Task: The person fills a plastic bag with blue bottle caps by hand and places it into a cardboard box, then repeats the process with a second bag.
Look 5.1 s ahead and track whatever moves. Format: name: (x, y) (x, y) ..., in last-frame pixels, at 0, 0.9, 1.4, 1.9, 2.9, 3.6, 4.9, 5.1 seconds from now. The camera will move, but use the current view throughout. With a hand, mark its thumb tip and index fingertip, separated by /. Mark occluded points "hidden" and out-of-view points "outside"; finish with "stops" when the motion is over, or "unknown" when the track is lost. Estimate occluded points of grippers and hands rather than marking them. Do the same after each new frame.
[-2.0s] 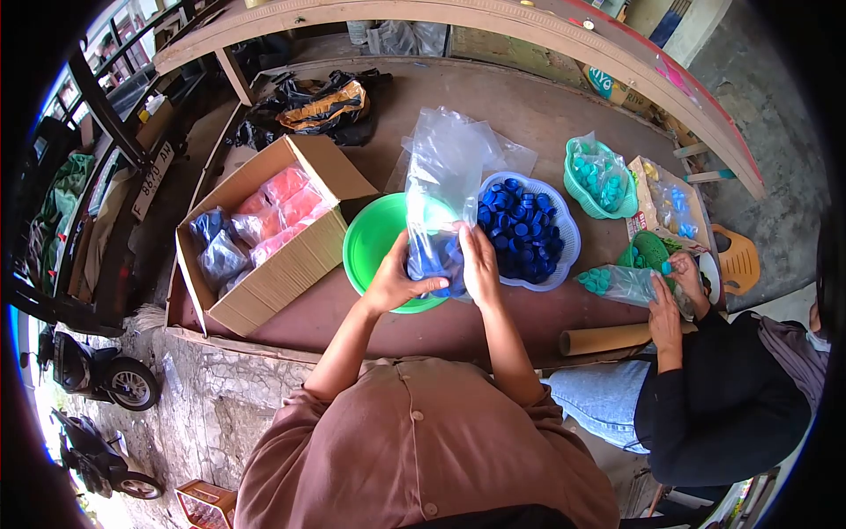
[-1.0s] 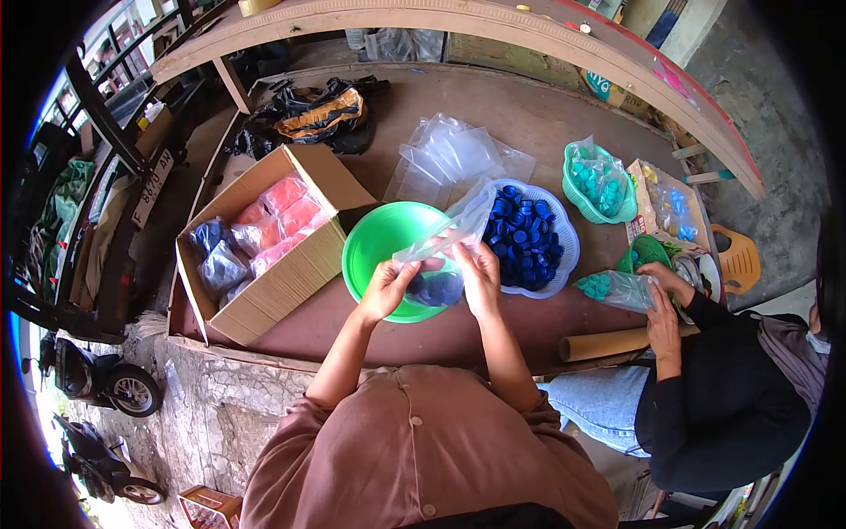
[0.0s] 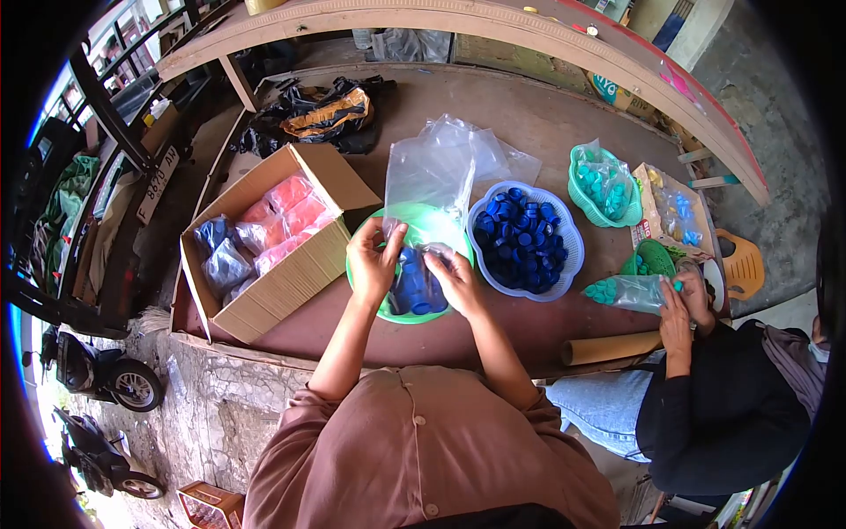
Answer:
clear plastic bag of blue caps: (423, 241) (431, 237) (430, 243) (430, 235) (440, 239) (411, 305) (415, 352) (384, 368)
left hand: (402, 227)/(394, 226) (415, 244)/(414, 238) (405, 237)/(408, 236) (389, 227)/(410, 229) (354, 243)/(385, 242) (413, 280)/(421, 264) (408, 373)/(401, 330) (379, 380)/(354, 341)
right hand: (426, 257)/(420, 250) (421, 268)/(427, 247) (442, 252)/(438, 244) (461, 242)/(451, 234) (462, 234)/(443, 231) (429, 324)/(417, 312) (436, 322)/(422, 321) (403, 370)/(388, 353)

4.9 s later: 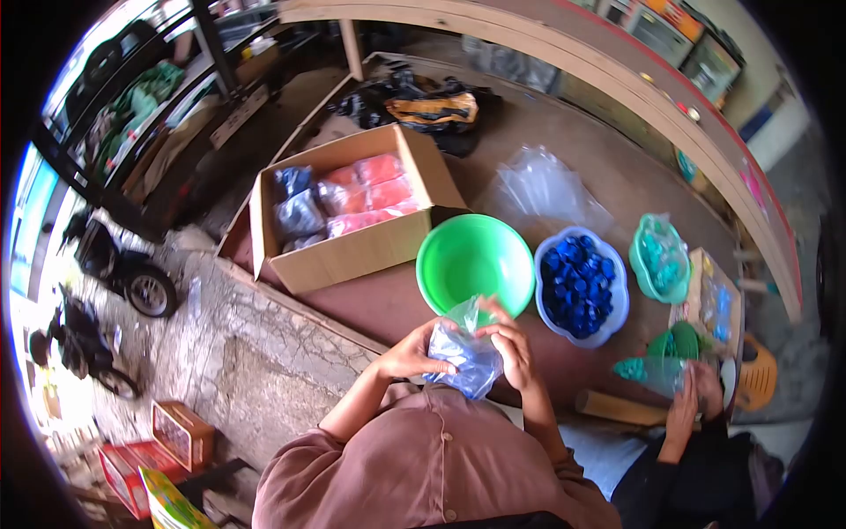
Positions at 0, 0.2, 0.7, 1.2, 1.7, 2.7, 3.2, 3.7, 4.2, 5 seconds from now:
clear plastic bag of blue caps: (465, 353) (432, 359) (402, 319) (296, 218) (298, 233) stops
clear plastic bag: hidden hidden hidden hidden hidden hidden (552, 192) (554, 181) (496, 256) (510, 294)
left hand: (454, 370)/(458, 330) (424, 368)/(410, 326) (390, 327)/(389, 305) (285, 227)/(266, 220) (287, 251)/(280, 229) (460, 340)/(463, 314) (472, 286)/(474, 267) (490, 281)/(491, 264) (483, 288)/(488, 281) (496, 317)/(502, 318)
right hand: (493, 333)/(479, 328) (453, 365)/(440, 346) (402, 333)/(412, 313) (301, 233)/(321, 223) (292, 241)/(329, 242) (508, 333)/(513, 325) (566, 208)/(579, 203) (571, 181)/(571, 182) (492, 304)/(507, 310) (544, 296)/(544, 291)

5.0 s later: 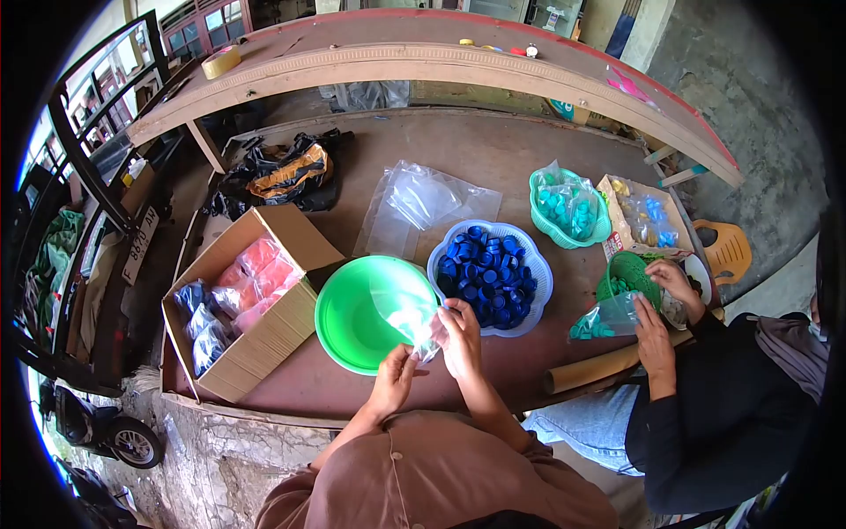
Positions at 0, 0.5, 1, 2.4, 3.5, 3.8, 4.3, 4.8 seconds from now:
clear plastic bag: (412, 323) (409, 338) (414, 353) (392, 331) (427, 313) (411, 308) (416, 319) (407, 322)
left hand: (408, 352)/(415, 350) (388, 337)/(403, 343) (390, 343)/(414, 341) (367, 321)/(379, 306) (399, 348)/(397, 328) (405, 341)/(398, 318) (402, 338)/(402, 314) (385, 322)/(379, 306)
right hand: (442, 312)/(442, 306) (431, 318)/(432, 333) (432, 311)/(436, 333) (415, 340)/(412, 324) (441, 322)/(438, 311) (418, 334)/(417, 317) (435, 332)/(430, 311) (441, 323)/(440, 297)

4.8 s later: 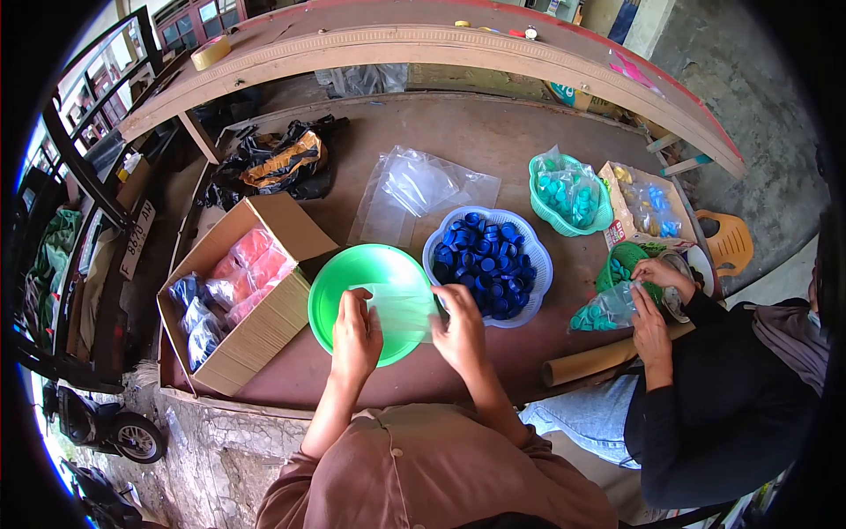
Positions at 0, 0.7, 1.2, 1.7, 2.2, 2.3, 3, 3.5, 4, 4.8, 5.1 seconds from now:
clear plastic bag: (400, 313) (434, 351) (424, 337) (427, 339) (406, 330) (391, 324) (399, 323) (396, 328) (406, 319) (396, 341) (392, 338)
blue bottle cap: hidden hidden hidden hidden hidden hidden (490, 277) (444, 311) (419, 320) (386, 330) (386, 335)
left hand: (377, 314)/(371, 298) (420, 386)/(440, 306) (424, 371)/(431, 303) (429, 360)/(448, 305) (404, 344)/(395, 293) (399, 337)/(378, 287) (408, 336)/(384, 304) (410, 338)/(376, 319) (410, 351)/(388, 324) (405, 356)/(390, 305) (403, 354)/(388, 306)
right hand: (436, 314)/(434, 288) (444, 329)/(444, 312) (444, 321)/(459, 312) (427, 359)/(429, 327) (454, 305)/(457, 284) (480, 282)/(485, 269) (504, 278)/(497, 274) (450, 328)/(451, 319) (407, 343)/(413, 290) (463, 286)/(472, 275) (477, 284)/(485, 270)

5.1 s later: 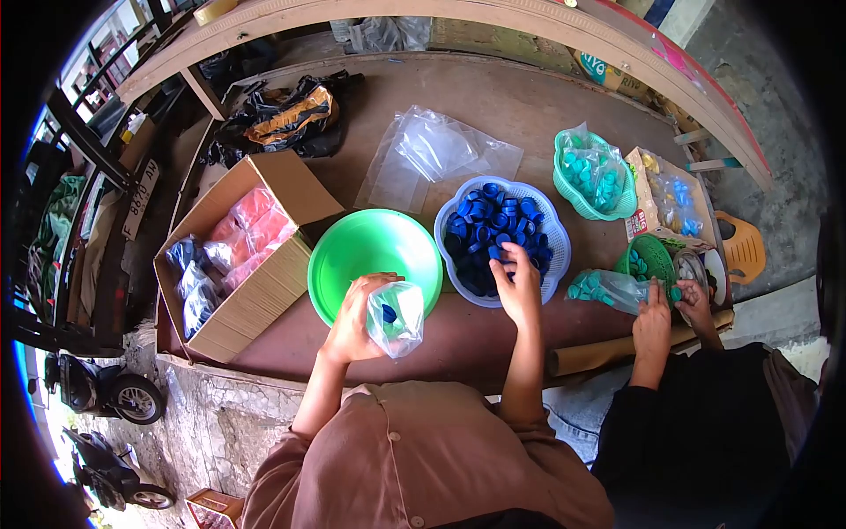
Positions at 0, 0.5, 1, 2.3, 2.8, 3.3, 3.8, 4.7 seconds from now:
blue bottle cap: hidden hidden hidden (492, 276) (452, 295) (385, 306) hidden hidden
right hand: (491, 263)/(501, 249) (445, 299)/(450, 276) (472, 283)/(479, 284) (484, 274)/(488, 271) (463, 288)/(465, 279) (499, 271)/(499, 259) (513, 264)/(516, 254) (468, 270)/(471, 259)

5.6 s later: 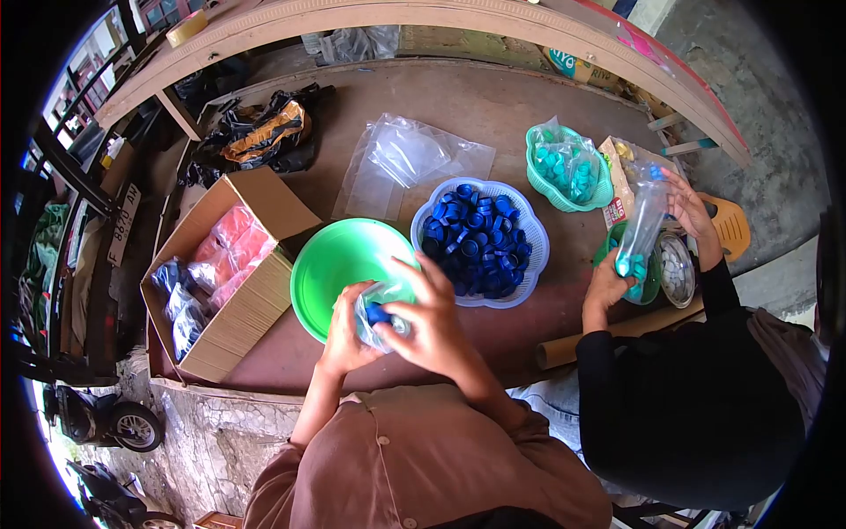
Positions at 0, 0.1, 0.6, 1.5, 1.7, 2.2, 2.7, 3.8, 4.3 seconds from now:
pair of blue bottle caps: hidden hidden hidden (493, 267) (485, 259) (507, 248) hidden hidden hidden
right hand: (389, 326)/(393, 306) (381, 333)/(383, 308) (499, 279)/(503, 276) (505, 271)/(496, 264) (500, 261)/(488, 254) (516, 253)/(507, 243) (492, 253)/(496, 233) (467, 289)/(466, 266) (457, 278)/(458, 268)

